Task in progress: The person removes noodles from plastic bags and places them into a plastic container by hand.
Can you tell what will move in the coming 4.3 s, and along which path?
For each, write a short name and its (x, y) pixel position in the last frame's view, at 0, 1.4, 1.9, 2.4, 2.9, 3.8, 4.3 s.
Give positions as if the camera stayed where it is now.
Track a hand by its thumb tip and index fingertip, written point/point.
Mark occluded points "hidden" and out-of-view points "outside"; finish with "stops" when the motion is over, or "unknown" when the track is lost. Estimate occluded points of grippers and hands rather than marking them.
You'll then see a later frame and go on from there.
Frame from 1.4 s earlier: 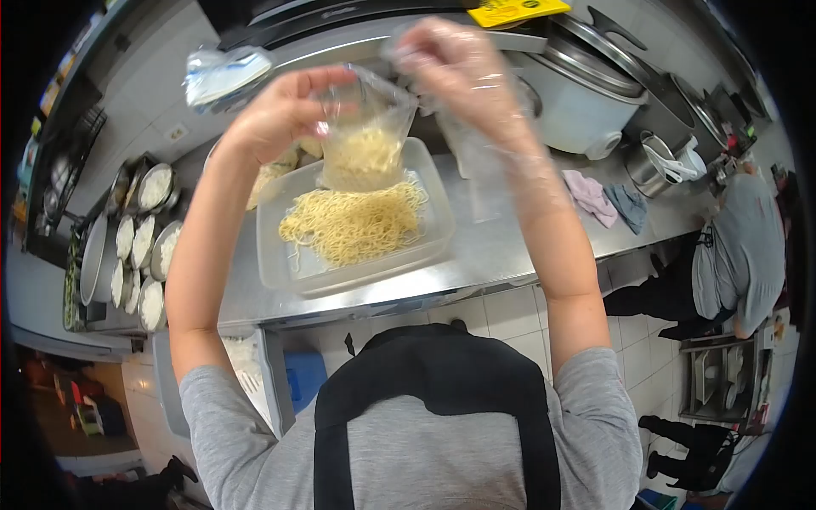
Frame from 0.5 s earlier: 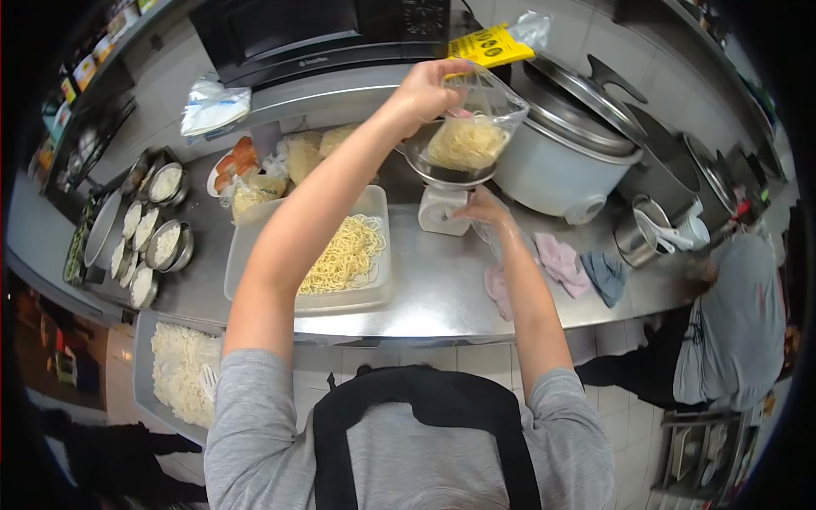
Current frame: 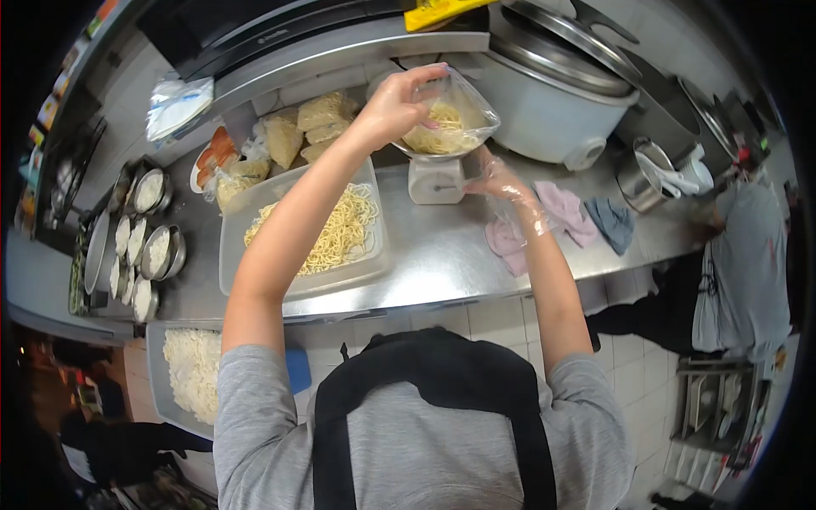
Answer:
clear plastic bag of noodles: (449, 122) (460, 123) (447, 262) (464, 247) (468, 247) (453, 252) (462, 259)
left hand: (425, 107)/(451, 67) (440, 85)/(472, 23) (418, 231)/(452, 226) (431, 245)/(439, 206) (469, 261)/(474, 217) (456, 217)/(455, 224) (451, 245)/(452, 243)
right hand: (463, 183)/(466, 137) (534, 165)/(543, 149) (494, 249)/(500, 240) (518, 230)/(521, 226) (488, 269)/(493, 218) (474, 209)/(472, 201) (491, 218)/(490, 206)

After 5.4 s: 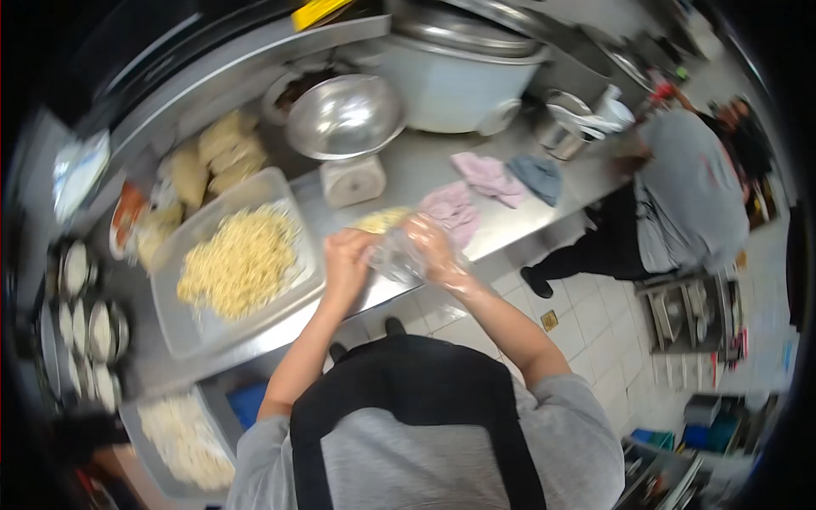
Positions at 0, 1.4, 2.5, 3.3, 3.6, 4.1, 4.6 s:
clear plastic bag of noodles: (386, 236) (392, 262) (306, 229) (222, 150) stops
left hand: (373, 244)/(375, 239) (363, 252)/(373, 260) (253, 273)/(207, 232) (138, 344)/(124, 330) (128, 306)/(116, 283) (429, 249)/(449, 210) (455, 224)/(455, 214)
right hand: (404, 244)/(400, 231) (395, 230)/(397, 229) (279, 262)/(273, 227) (211, 146)/(220, 121) (258, 201)/(266, 206) (494, 241)/(499, 231) (510, 247)/(513, 236)

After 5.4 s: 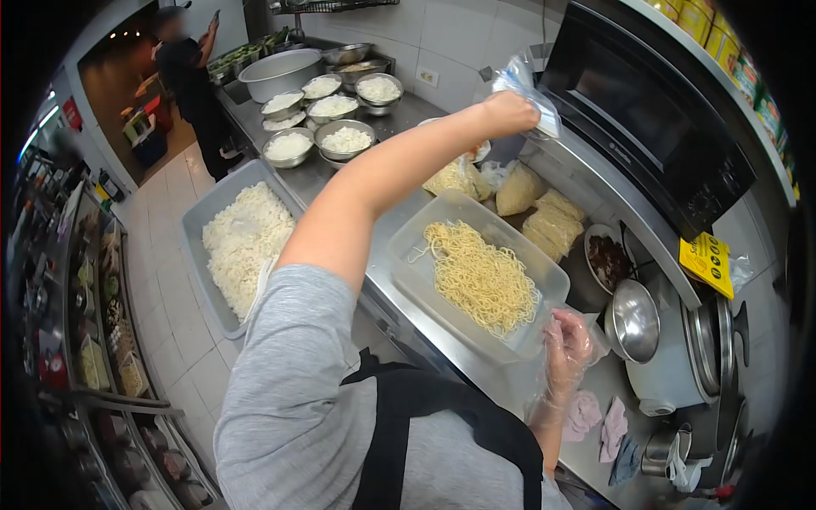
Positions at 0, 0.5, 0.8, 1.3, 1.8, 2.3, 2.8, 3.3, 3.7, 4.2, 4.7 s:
clear plastic bag: hidden hidden (530, 108) (503, 37) (476, 208) (534, 286) (516, 266) (477, 248) (481, 227) (450, 139) (409, 141)
bunch of loose yellow noodles: (482, 277) (482, 277) (482, 277) (482, 277) (482, 277) (482, 277) (482, 277) (482, 277) (482, 277) (466, 270) (479, 188)
left hand: (519, 114)/(530, 104) (533, 97)/(543, 99) (545, 105)/(545, 99) outside (444, 205)/(453, 206) (488, 304)/(513, 246) (476, 228)/(479, 228) (473, 221)/(463, 222) (470, 208)/(477, 204) (422, 141)/(446, 123) (381, 149)/(404, 125)
right hand: (549, 322)/(554, 313) (516, 210)/(519, 206) (509, 148)/(520, 123) (504, 123)/(528, 106) (508, 211)/(515, 205) (554, 267)/(553, 257) (555, 240)/(551, 234) (473, 231)/(474, 235) (504, 221)/(510, 217) (471, 248)/(494, 235) (497, 181)/(505, 160)

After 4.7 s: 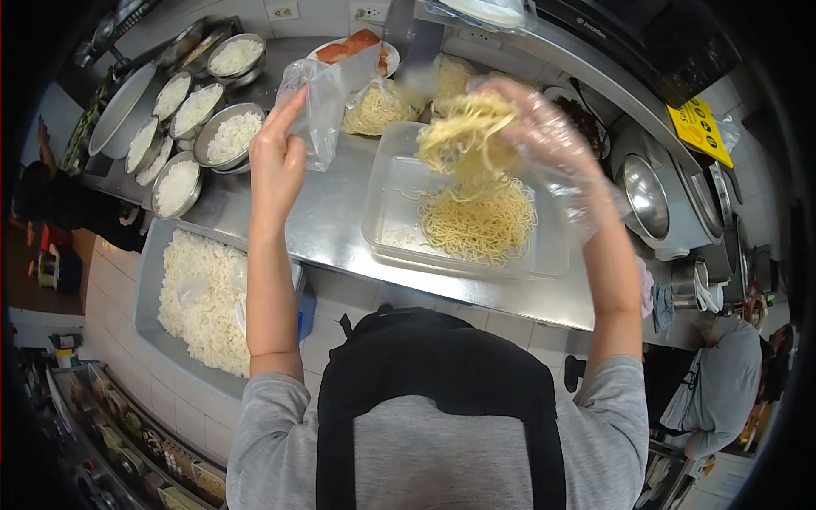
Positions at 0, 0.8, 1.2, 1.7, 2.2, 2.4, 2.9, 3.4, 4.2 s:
clear plastic bag: (326, 105) (352, 119) (340, 111) (376, 104) (410, 117) (428, 104) (484, 97) (469, 125) (445, 167)
bunch of loose yellow noodles: (468, 134) (451, 200) (502, 123) (669, 90) (676, 66) (638, 81) (483, 172) (459, 126) (444, 169)
left hand: (292, 138)/(307, 88) (321, 147)/(334, 101) (312, 142)/(323, 95) (345, 127)/(355, 86) (387, 133)/(395, 97) (409, 127)/(418, 94) (468, 143)/(509, 115) (466, 157)/(500, 123) (447, 124)/(435, 91)
right hand: (516, 132)/(493, 84) (467, 205)/(456, 166) (537, 134)/(519, 83) unknown

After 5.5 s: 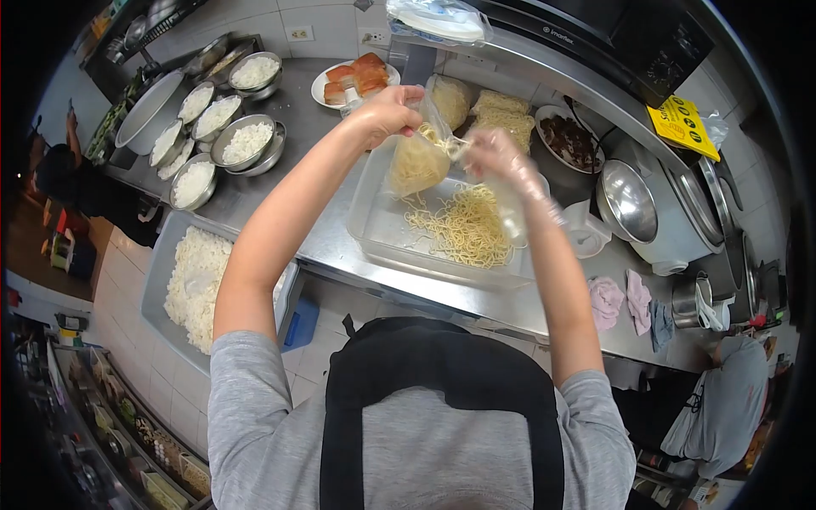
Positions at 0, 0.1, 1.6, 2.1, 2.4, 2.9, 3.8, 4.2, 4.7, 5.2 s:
clear plastic bag: (420, 156) (419, 159) (661, 187) (651, 214) (661, 236) (656, 232) (493, 188) (407, 191) (392, 204) (387, 205)
bunch of loose yellow noodles: (418, 166) (417, 168) (658, 192) (645, 217) (655, 240) (654, 234) (487, 198) (406, 202) (389, 215) (385, 216)
left hand: (420, 122)/(423, 92) (424, 127)/(427, 97) (690, 131)/(698, 109) (665, 199)/(682, 177) (664, 230)/(685, 217) (649, 222)/(673, 221) (485, 159)/(515, 116) (386, 164)/(410, 125) (374, 186)/(401, 154) (367, 187)/(393, 153)
right hand: (460, 148)/(464, 150) (465, 124)/(466, 129) (681, 293)/(686, 280) unknown

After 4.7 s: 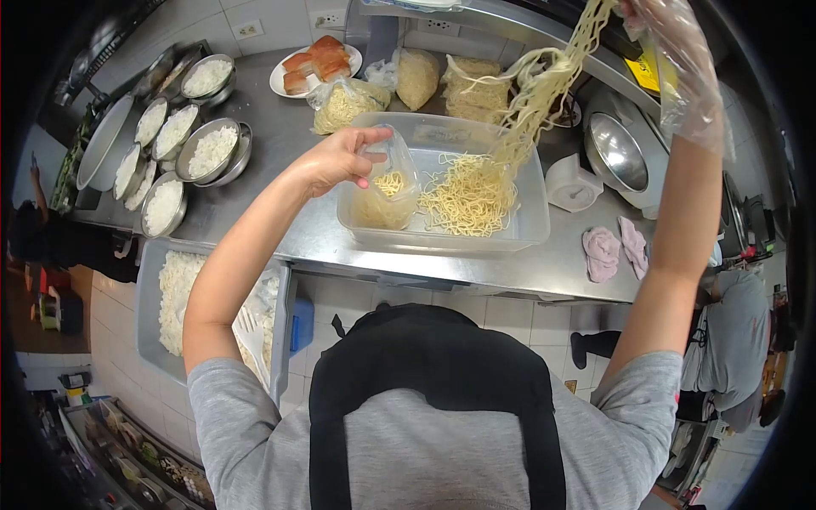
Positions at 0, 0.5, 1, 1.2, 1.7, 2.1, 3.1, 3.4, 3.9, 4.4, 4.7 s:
clear plastic bag: (386, 186) (380, 188) (379, 188) (379, 188) (387, 187) (382, 184) (381, 186) (379, 187) (387, 185) (638, 126) (666, 145)
bunch of loose yellow noodles: (385, 199) (381, 200) (380, 200) (380, 199) (387, 198) (382, 197) (380, 198) (380, 198) (388, 196) (634, 134) (662, 150)
right hand: outside (497, 89)/(497, 80) (474, 192)/(458, 179) (488, 132)/(475, 124) outside unknown

